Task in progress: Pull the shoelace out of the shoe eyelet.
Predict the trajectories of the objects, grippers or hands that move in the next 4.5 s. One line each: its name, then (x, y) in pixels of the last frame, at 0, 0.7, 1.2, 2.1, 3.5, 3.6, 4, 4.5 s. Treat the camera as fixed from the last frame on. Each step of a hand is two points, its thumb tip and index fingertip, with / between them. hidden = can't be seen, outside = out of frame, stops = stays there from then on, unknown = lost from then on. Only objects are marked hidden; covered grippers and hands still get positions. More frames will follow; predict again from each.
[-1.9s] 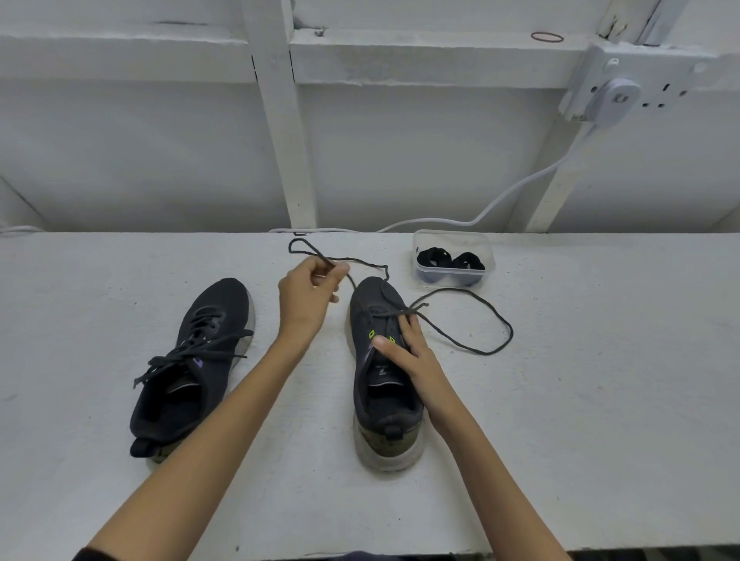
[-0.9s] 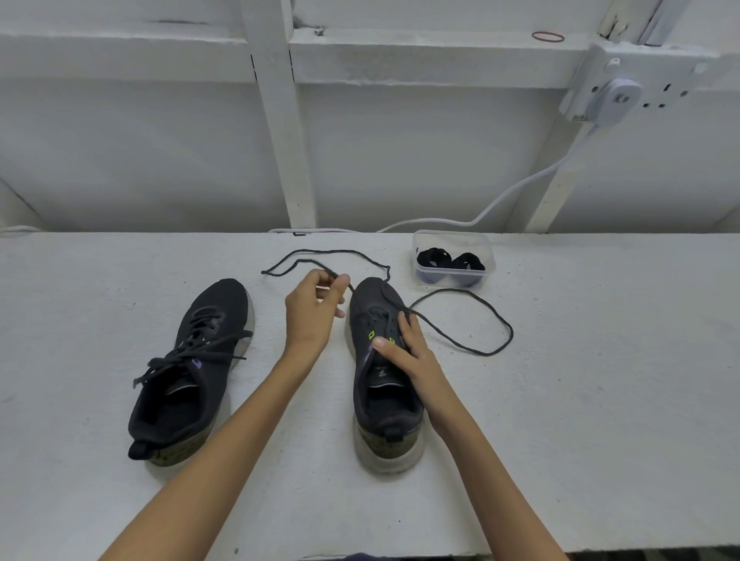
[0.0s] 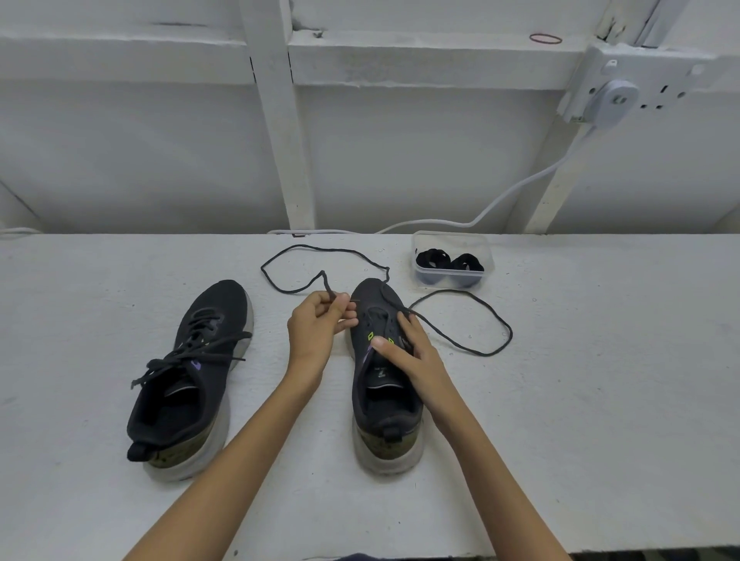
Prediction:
dark shoelace: (368, 259) (352, 250) (337, 311) (358, 278) (363, 294) (363, 297) (351, 279) (364, 299)
left hand: (343, 297)/(347, 302) (368, 302)/(375, 309) (347, 260)/(367, 267) (369, 285)/(394, 290) (362, 272)/(390, 277) (364, 278)/(393, 284) (355, 251)/(383, 251) (360, 261)/(400, 284)
right hand: (367, 336)/(390, 306) (373, 309)/(370, 304) (355, 353)/(355, 350) (358, 309)/(361, 304) (375, 247)/(368, 256) (372, 253)/(364, 259) (364, 304)/(359, 319) (364, 265)/(368, 274)

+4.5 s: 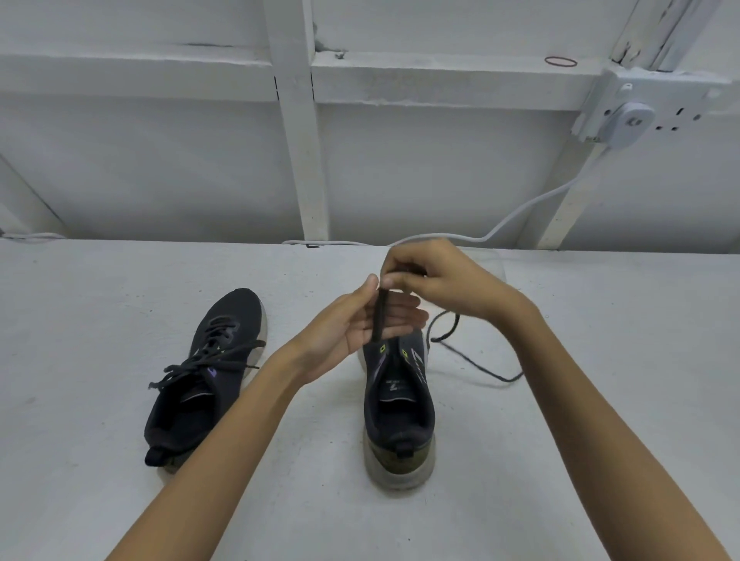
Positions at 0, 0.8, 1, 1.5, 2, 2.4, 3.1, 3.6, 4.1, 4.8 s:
dark shoelace: (379, 312) (372, 312) (379, 307) (368, 304) (368, 289) (370, 300) (360, 300) (375, 289) (374, 280) (376, 283)
left hand: (376, 274)/(415, 298) (362, 268)/(407, 298) (367, 262)/(419, 299) (358, 261)/(403, 291) (348, 242)/(403, 273) (360, 259)/(404, 290) (341, 255)/(392, 286) (344, 238)/(412, 278) (348, 240)/(404, 259) (353, 247)/(403, 256)
right hand: (381, 279)/(384, 287) (388, 274)/(390, 290) (384, 274)/(378, 280) (391, 296)/(388, 309) (376, 319)/(384, 334) (386, 273)/(386, 289) (374, 325)/(373, 336) (382, 310)/(380, 322) (391, 305)/(391, 308) (396, 287)/(402, 289)

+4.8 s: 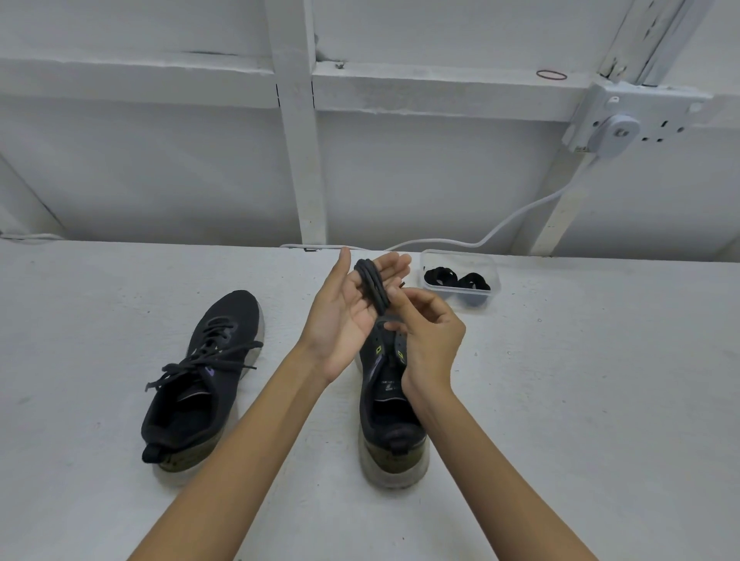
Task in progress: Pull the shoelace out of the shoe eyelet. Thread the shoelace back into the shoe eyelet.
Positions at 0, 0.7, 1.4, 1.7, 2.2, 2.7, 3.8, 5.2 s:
dark shoelace: (372, 285) (370, 286) (382, 292) (391, 294) (378, 287) (384, 310) (405, 296) (515, 346)
left hand: (350, 248)/(399, 258) (350, 255)/(400, 270) (367, 268)/(403, 272) (384, 281)/(410, 272) (361, 261)/(401, 263) (376, 278)/(399, 293) (415, 289)/(416, 311) (508, 328)/(488, 315)
right hand: (392, 289)/(398, 290) (374, 305)/(375, 292) (380, 308)/(378, 301) (393, 320)/(407, 302) (417, 312)/(435, 301) (402, 311)/(386, 313) (414, 299)/(407, 305) (521, 332)/(531, 321)

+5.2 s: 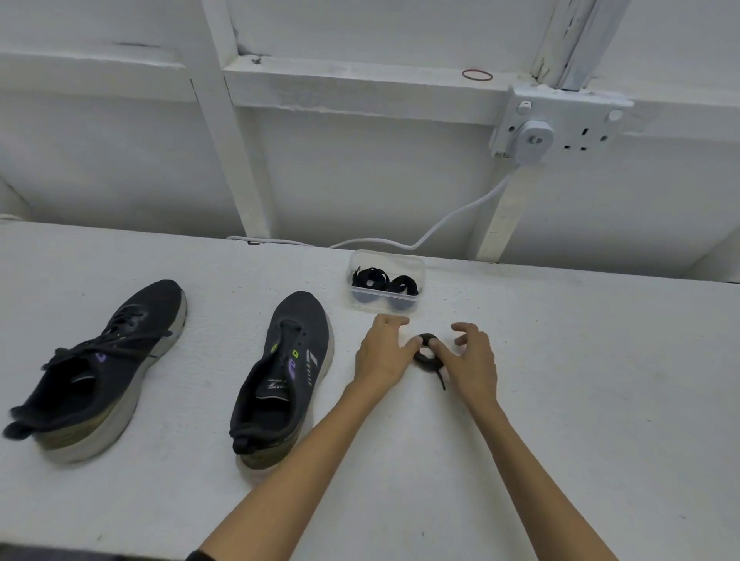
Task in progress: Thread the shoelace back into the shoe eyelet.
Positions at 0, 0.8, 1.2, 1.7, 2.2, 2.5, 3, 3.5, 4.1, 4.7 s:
dark sneaker with grey sole: (281, 378) (288, 386) (294, 386) (314, 382) stops
left hand: (419, 335)/(406, 320) (272, 321)/(298, 328) (269, 314)/(291, 317) (28, 255)/(80, 247) (53, 351)/(60, 327) (52, 376)/(41, 356) outside (46, 351)/(67, 340) (28, 337)/(11, 334) (75, 354)/(77, 341)
right hand: (433, 339)/(449, 329) (297, 320)/(309, 315) (305, 315)/(294, 318) (198, 297)/(244, 271) (79, 353)/(85, 347) (90, 348)/(87, 352) (171, 308)/(168, 312) (111, 343)/(98, 321) (125, 330)/(130, 310) (93, 352)/(77, 350)

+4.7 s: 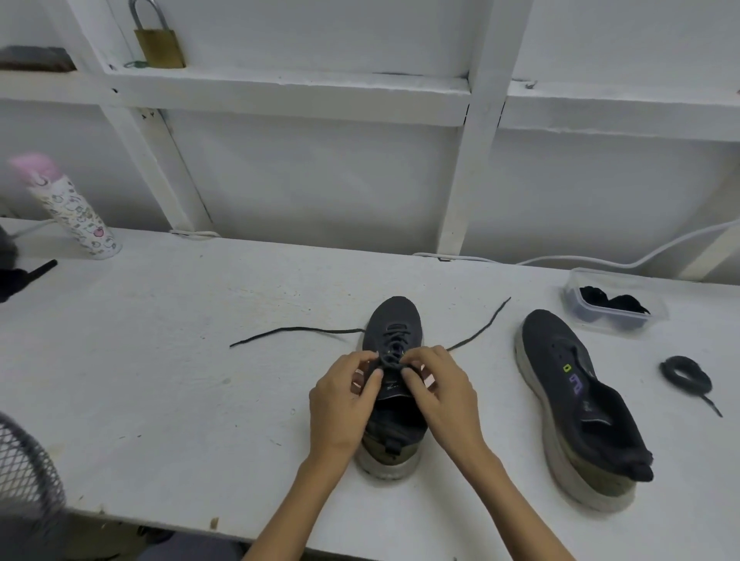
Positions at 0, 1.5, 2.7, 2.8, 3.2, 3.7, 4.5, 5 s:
left hand: (378, 370)/(378, 357) (346, 369)/(350, 357) (391, 371)/(384, 344) (391, 372)/(384, 345) (390, 371)/(385, 345) (391, 372)/(385, 346) (390, 371)/(384, 346) (389, 370)/(389, 351)
right hand: (406, 369)/(398, 367) (463, 332)/(466, 330) (411, 344)/(417, 357) (409, 363)/(416, 379) (408, 358)/(417, 373) (423, 358)/(427, 366) (418, 359)/(424, 373) (434, 350)/(418, 364)

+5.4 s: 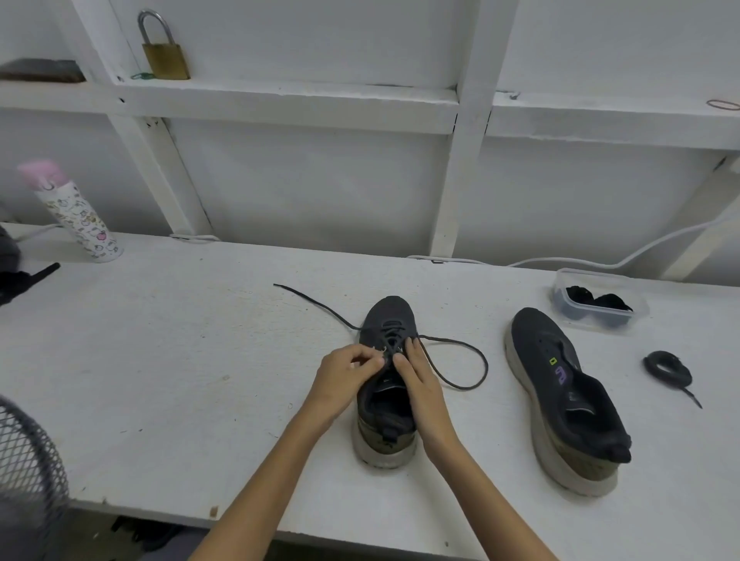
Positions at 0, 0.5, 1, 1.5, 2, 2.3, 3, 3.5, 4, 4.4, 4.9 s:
left hand: (379, 357)/(382, 356) (373, 344)/(367, 359) (382, 344)/(377, 366) (378, 348)/(377, 362) (369, 343)/(365, 359) (341, 313)/(345, 331) (381, 356)/(378, 370) (334, 335)/(344, 356) (388, 360)/(377, 339) stops
right hand: (393, 355)/(404, 333) (392, 356)/(403, 334) (392, 356)/(402, 332) (391, 359)/(402, 332) (389, 359)/(391, 333) (390, 360)/(402, 334) (391, 359)/(402, 333) (397, 356)/(397, 342) (401, 347)/(402, 352) (401, 345)/(404, 352) (399, 353)/(405, 360)

